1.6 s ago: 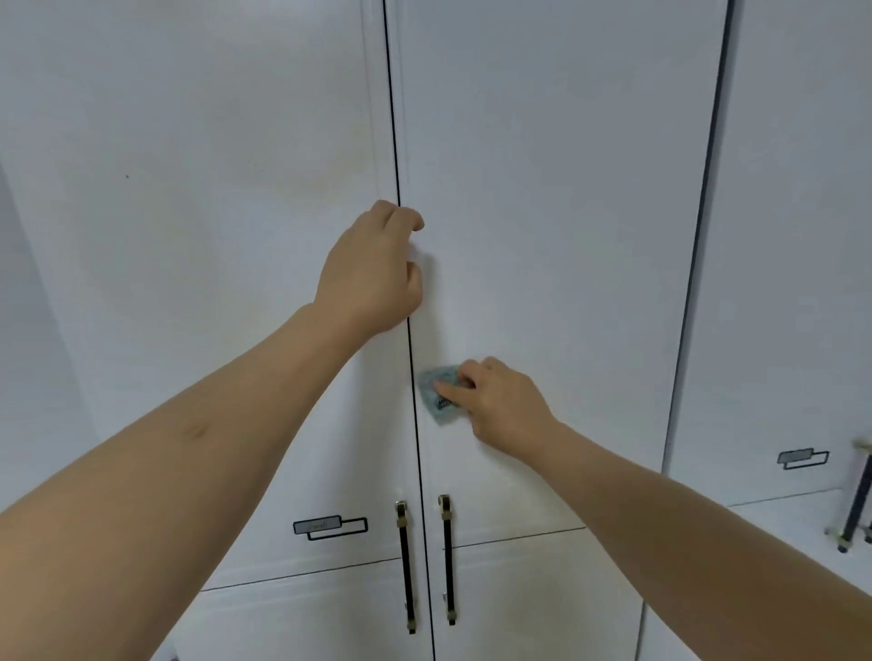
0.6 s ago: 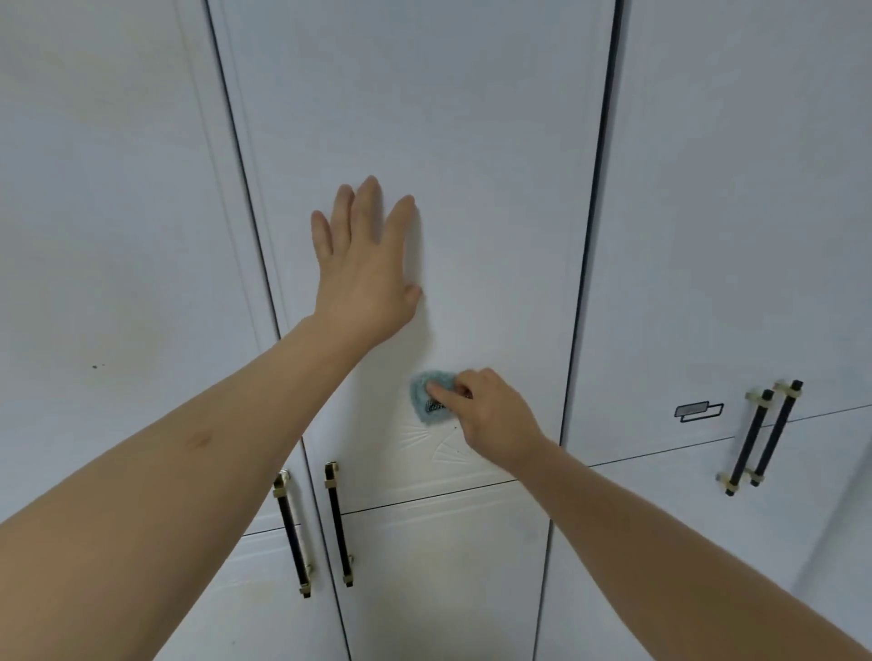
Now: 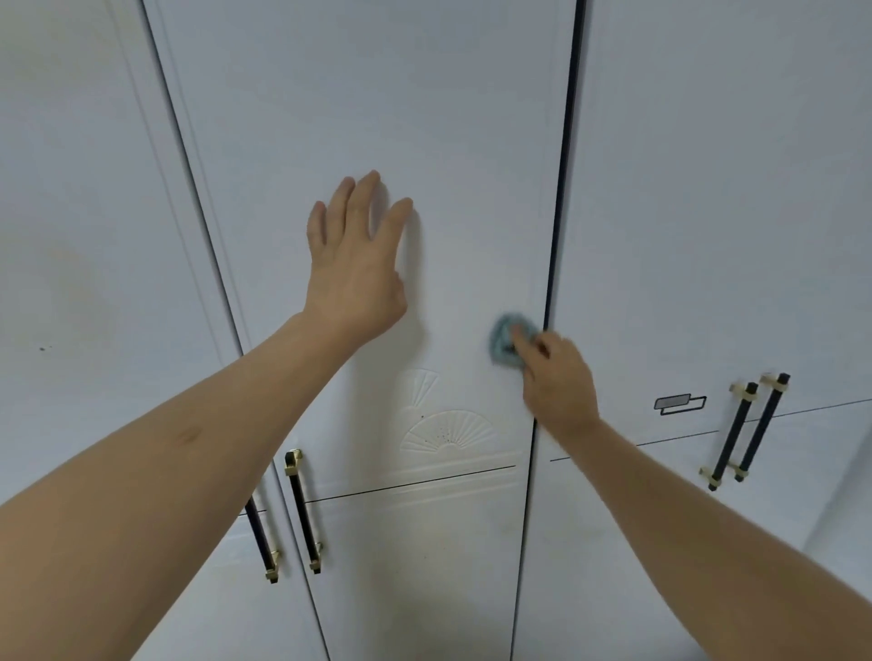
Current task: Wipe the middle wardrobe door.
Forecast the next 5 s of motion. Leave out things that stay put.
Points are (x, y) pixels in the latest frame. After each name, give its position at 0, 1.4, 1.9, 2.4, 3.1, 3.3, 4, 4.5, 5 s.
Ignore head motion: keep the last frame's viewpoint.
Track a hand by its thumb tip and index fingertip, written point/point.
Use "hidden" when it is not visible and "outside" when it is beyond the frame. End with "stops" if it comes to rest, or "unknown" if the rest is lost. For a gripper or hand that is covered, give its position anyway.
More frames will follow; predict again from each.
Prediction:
blue-green cleaning cloth: (512, 339) (306, 256) (369, 490) (368, 309) (451, 283) (449, 343) (425, 274) (396, 482) (326, 391)
left hand: (373, 280)/(396, 206) (219, 320)/(256, 266) (209, 354)/(251, 307) (301, 361)/(318, 293) (371, 367)/(387, 294) (370, 368)/(388, 294) (311, 357)/(338, 285) (289, 381)/(303, 309) (270, 393)/(271, 317)
right hand: (533, 360)/(518, 325) (341, 300)/(306, 244) (398, 492)/(376, 492) (399, 347)/(366, 298) (475, 289)/(455, 263) (466, 343)/(453, 326) (435, 276)/(446, 267) (413, 489)/(405, 475) (362, 405)/(334, 384)

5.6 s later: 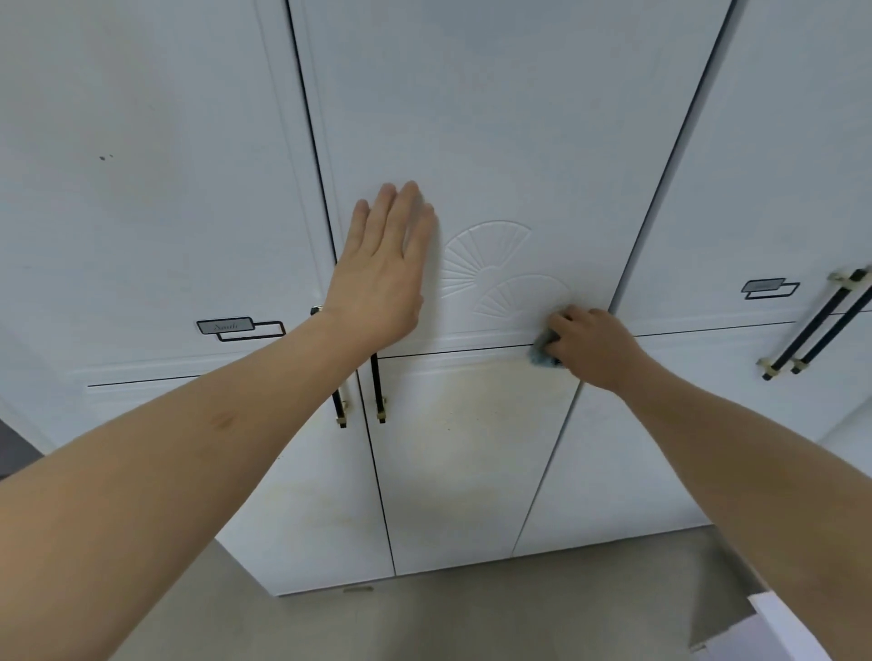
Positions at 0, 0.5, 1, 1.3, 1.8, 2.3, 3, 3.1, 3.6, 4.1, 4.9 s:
blue-green cleaning cloth: (544, 350) (584, 317) (532, 158) (394, 204) (469, 371) (517, 320) (533, 335) (578, 335) (440, 343) (552, 354) (486, 419)
left hand: (406, 293)/(417, 205) (432, 279)/(453, 197) (392, 222)/(422, 150) (353, 206)/(367, 142) (341, 304)/(362, 272) (381, 320)/(390, 307) (388, 334)/(398, 332) (388, 332)/(397, 329) (397, 348)/(404, 333) (382, 376)/(406, 330) (391, 397)/(412, 351)
right hand: (580, 355)/(573, 358) (596, 342)/(592, 315) (556, 182)/(533, 163) (418, 230)/(401, 205) (487, 374)/(483, 377) (511, 346)/(518, 327) (544, 353)/(543, 332) (580, 353)/(583, 333) (453, 362)/(445, 344) (550, 370)/(544, 368) (412, 393)/(400, 376)

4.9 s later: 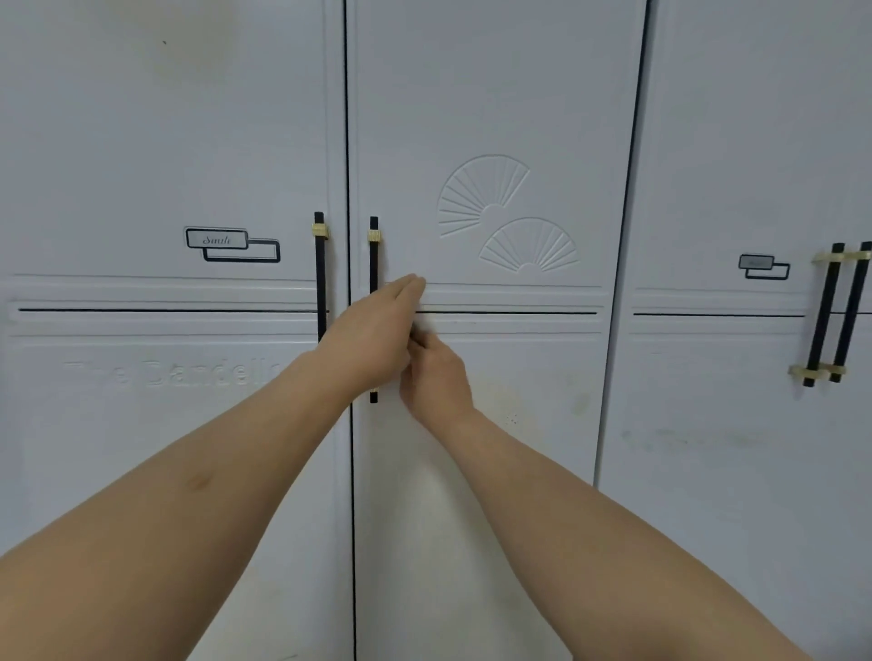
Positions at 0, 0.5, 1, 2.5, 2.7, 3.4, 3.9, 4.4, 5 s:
blue-green cleaning cloth: (506, 355) (448, 385) (508, 410) (558, 318) (503, 309) (436, 355) (406, 417) (490, 311) (464, 436)
left hand: (389, 334)/(417, 273) (405, 367)/(425, 356) (487, 369)/(509, 350) (384, 329)/(388, 309) (379, 331)/(387, 315) (363, 341)/(371, 328) (355, 337)/(373, 326) (388, 361)/(412, 298) (389, 365)/(410, 352)
right hand: (412, 361)/(398, 343) (450, 372)/(421, 369) (509, 387)/(514, 373) (560, 339)/(553, 338) (503, 335)/(498, 321) (455, 375)/(441, 353) (410, 433)/(382, 411) (520, 329)/(494, 300) (477, 442)/(456, 432)

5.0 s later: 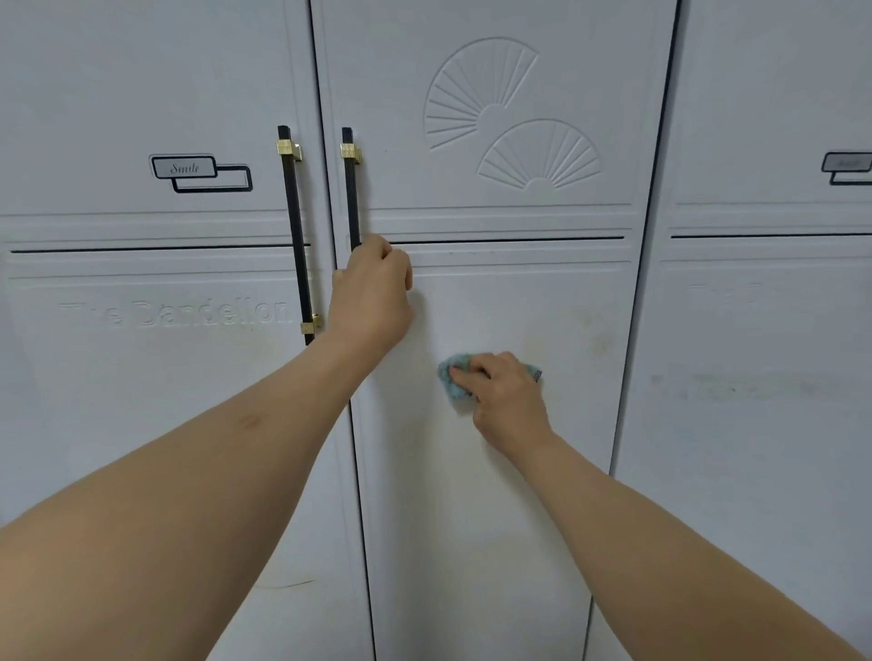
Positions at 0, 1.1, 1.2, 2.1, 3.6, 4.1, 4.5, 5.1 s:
blue-green cleaning cloth: (466, 377) (579, 310) (579, 311) (598, 259) (582, 382) (594, 329) (473, 361) (451, 393)
left hand: (377, 300)/(399, 285) (457, 308)/(481, 248) (456, 309)/(479, 248) (460, 314)/(479, 246) (457, 320)/(479, 251) (471, 323)/(481, 252) (413, 329)/(435, 277) (350, 354)/(372, 301)
right hand: (479, 384)/(458, 374) (603, 334)/(583, 306) (603, 333)/(581, 306) (627, 290)/(597, 256) (596, 400)/(581, 386) (614, 344)/(601, 312) (494, 381)/(473, 355) (462, 387)/(455, 384)

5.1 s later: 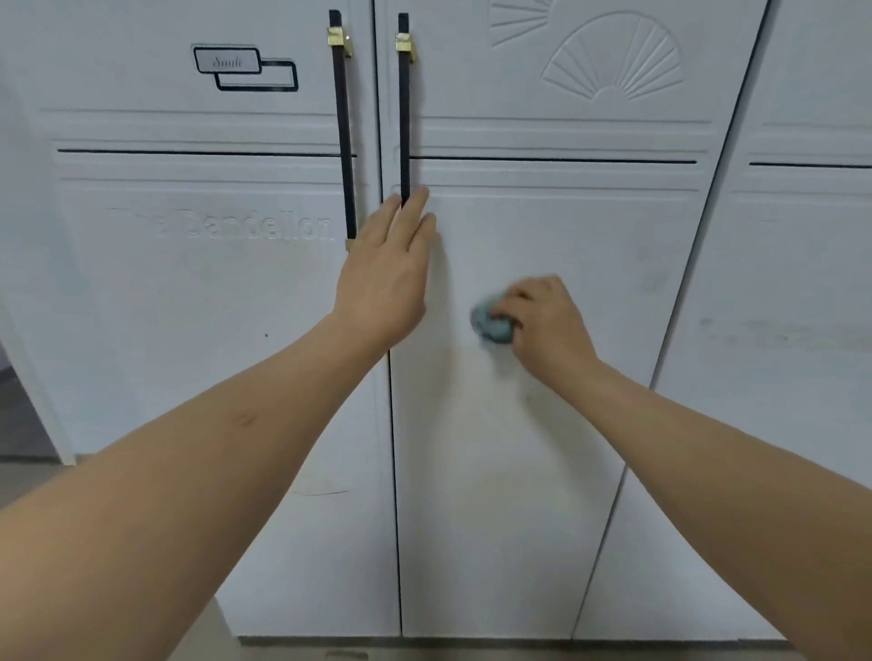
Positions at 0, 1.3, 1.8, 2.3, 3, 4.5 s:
blue-green cleaning cloth: (492, 322) (579, 412) (630, 434) (669, 381) (560, 353) (517, 410)
left hand: (394, 274)/(418, 220) (550, 397)/(560, 372) (620, 388)/(611, 420) (581, 328)/(575, 335) (428, 316)/(435, 311) (434, 350)/(441, 328)
right hand: (504, 316)/(495, 313) (593, 407)/(577, 389) (626, 401)/(596, 399) (665, 382)/(659, 375) (557, 357)/(577, 343) (526, 433)/(528, 404)

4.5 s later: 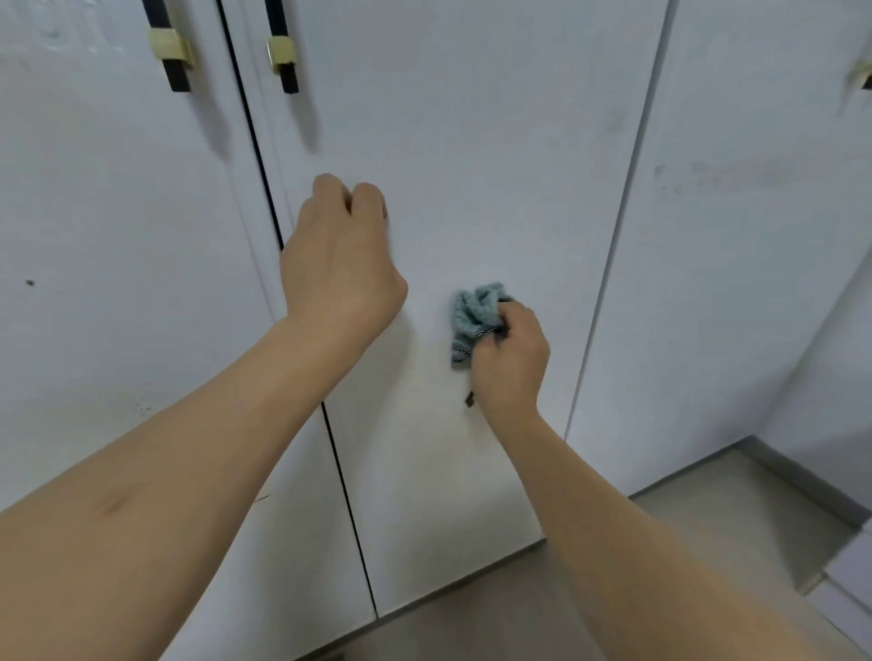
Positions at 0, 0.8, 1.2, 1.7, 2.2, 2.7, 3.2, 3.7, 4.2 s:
blue-green cleaning cloth: (477, 320) (383, 366) (502, 337) (470, 333) (562, 338) (335, 457) (547, 379) (449, 413) (374, 477)
left hand: (361, 255)/(364, 219) (335, 314)/(368, 267) (365, 336)/(385, 293) (383, 359)/(396, 321) (426, 342)/(442, 311) (371, 366)/(393, 371) (380, 359)/(401, 357) (375, 364)/(397, 361) (370, 367)/(388, 362)
right hand: (496, 345)/(488, 310) (394, 389)/(382, 361) (522, 359)/(509, 329) (470, 367)/(480, 322) (554, 363)/(589, 325) (375, 465)/(351, 418) (545, 391)/(548, 367) (443, 430)/(460, 398) (396, 476)/(385, 465)

